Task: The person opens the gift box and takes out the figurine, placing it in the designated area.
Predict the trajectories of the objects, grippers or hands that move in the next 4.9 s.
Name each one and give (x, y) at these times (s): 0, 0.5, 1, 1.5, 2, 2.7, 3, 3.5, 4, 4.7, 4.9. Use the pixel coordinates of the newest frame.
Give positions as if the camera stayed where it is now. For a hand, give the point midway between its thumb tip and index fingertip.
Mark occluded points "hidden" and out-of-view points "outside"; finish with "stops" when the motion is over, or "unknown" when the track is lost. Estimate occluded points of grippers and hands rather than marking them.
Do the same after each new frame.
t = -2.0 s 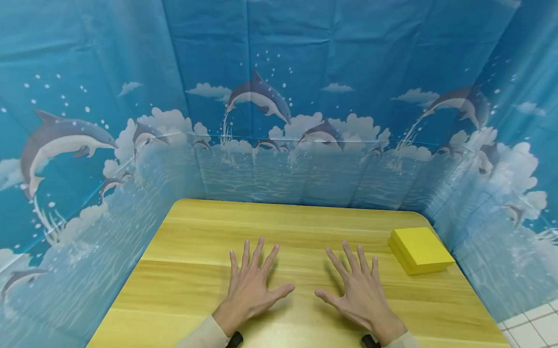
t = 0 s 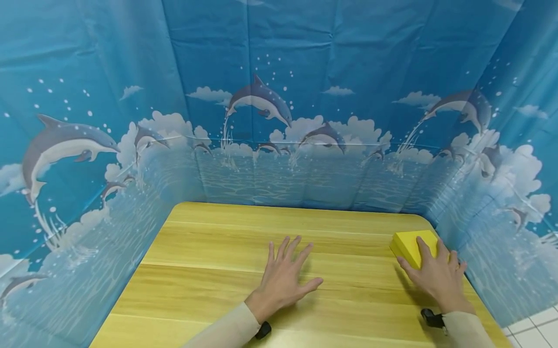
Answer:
yellow gift box lid: (424, 249) (418, 249) (409, 254) (397, 256) (384, 258) (359, 261) (347, 263) (329, 267) (318, 269) (313, 279) (313, 279)
yellow gift box base: (419, 260) (414, 260) (404, 264) (393, 266) (381, 268) (355, 270) (344, 272) (327, 275) (316, 277) (311, 286) (312, 286)
left hand: (326, 261) (340, 257) (362, 260) (388, 268) (378, 269) (351, 266) (342, 270) (327, 278) (315, 284) (309, 289) (307, 287)
right hand: (418, 246) (419, 248) (409, 255) (392, 261) (378, 264) (356, 268) (347, 269) (332, 276) (320, 280) (317, 288) (321, 282)

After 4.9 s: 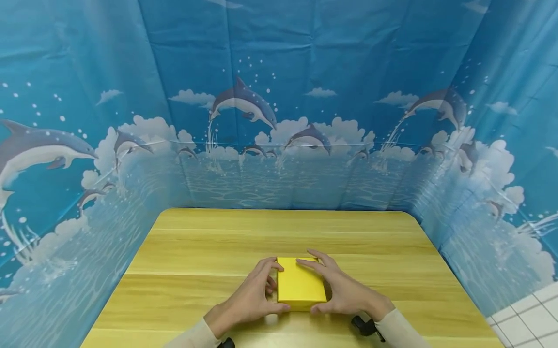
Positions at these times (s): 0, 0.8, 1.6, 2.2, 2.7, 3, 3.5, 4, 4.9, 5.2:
yellow gift box lid: (301, 279) (300, 279) (300, 278) (299, 276) (298, 271) (295, 267) (286, 259) (276, 253) (251, 247) (245, 244)
left hand: (296, 288) (295, 284) (295, 283) (295, 281) (294, 277) (291, 273) (282, 265) (270, 251) (246, 242) (240, 241)
right hand: (311, 283) (316, 279) (316, 278) (316, 277) (315, 271) (314, 266) (308, 254) (300, 246) (279, 241) (272, 243)

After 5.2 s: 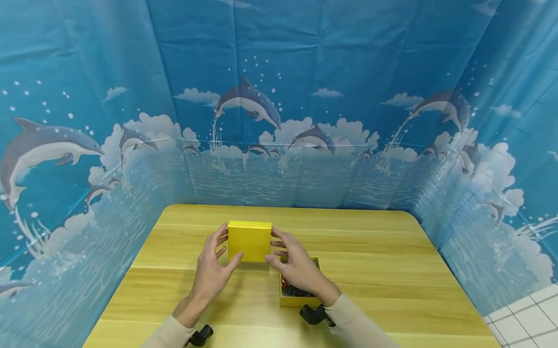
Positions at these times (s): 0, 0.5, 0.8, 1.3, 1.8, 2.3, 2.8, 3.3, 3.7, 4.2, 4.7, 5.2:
yellow gift box lid: (249, 242) (240, 241) (240, 248) (239, 253) stops
left hand: (244, 239) (237, 244) (235, 257) (235, 264) (241, 265) (253, 266) (273, 269) (289, 273) (297, 274) (300, 275) stops
right hand: (276, 241) (264, 247) (261, 258) (258, 266) (260, 267) (268, 266) (279, 265) (288, 265) (294, 271) (294, 276) (292, 279) (290, 281)

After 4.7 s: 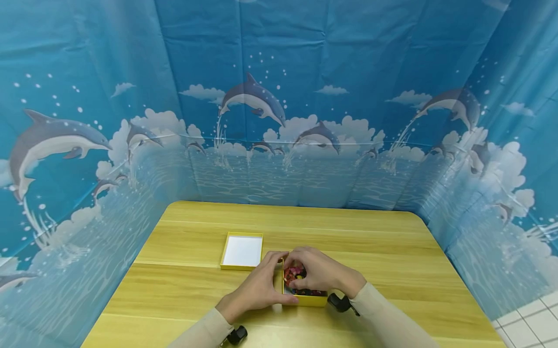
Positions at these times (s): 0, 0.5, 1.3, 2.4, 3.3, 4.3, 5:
red and green figurine: (289, 276) (289, 277) (290, 276) (290, 272) (299, 257) (321, 245) (328, 246)
right hand: (294, 277) (293, 279) (295, 280) (295, 271) (305, 255) (327, 240) (334, 242)

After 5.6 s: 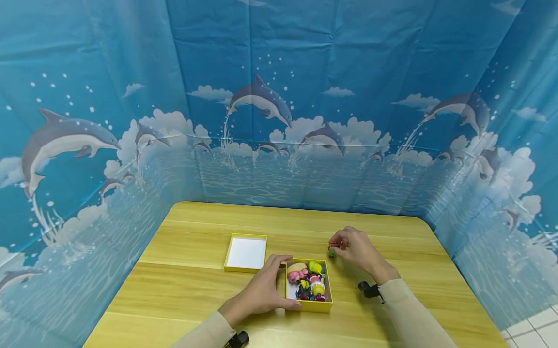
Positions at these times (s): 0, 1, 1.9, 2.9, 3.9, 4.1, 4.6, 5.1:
right hand: (338, 248) (340, 246) (335, 250) (322, 267) stops

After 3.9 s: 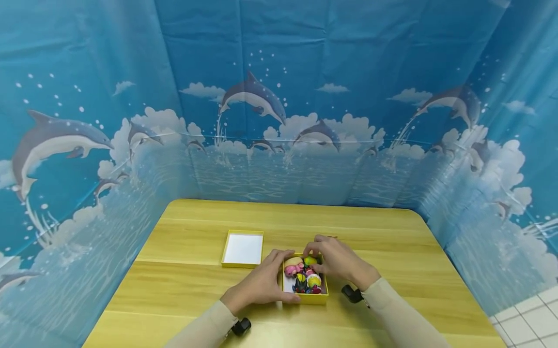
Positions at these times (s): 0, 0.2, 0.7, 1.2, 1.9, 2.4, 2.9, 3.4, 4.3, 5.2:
yellow-green figurine: (310, 261) (310, 261) (311, 260) (311, 259) (310, 256) (314, 253) (317, 251) (320, 250) (330, 247) (341, 248)
right hand: (316, 264) (315, 264) (315, 263) (316, 261) (315, 255) (318, 254) (321, 251) (325, 251) (335, 244) (348, 246)

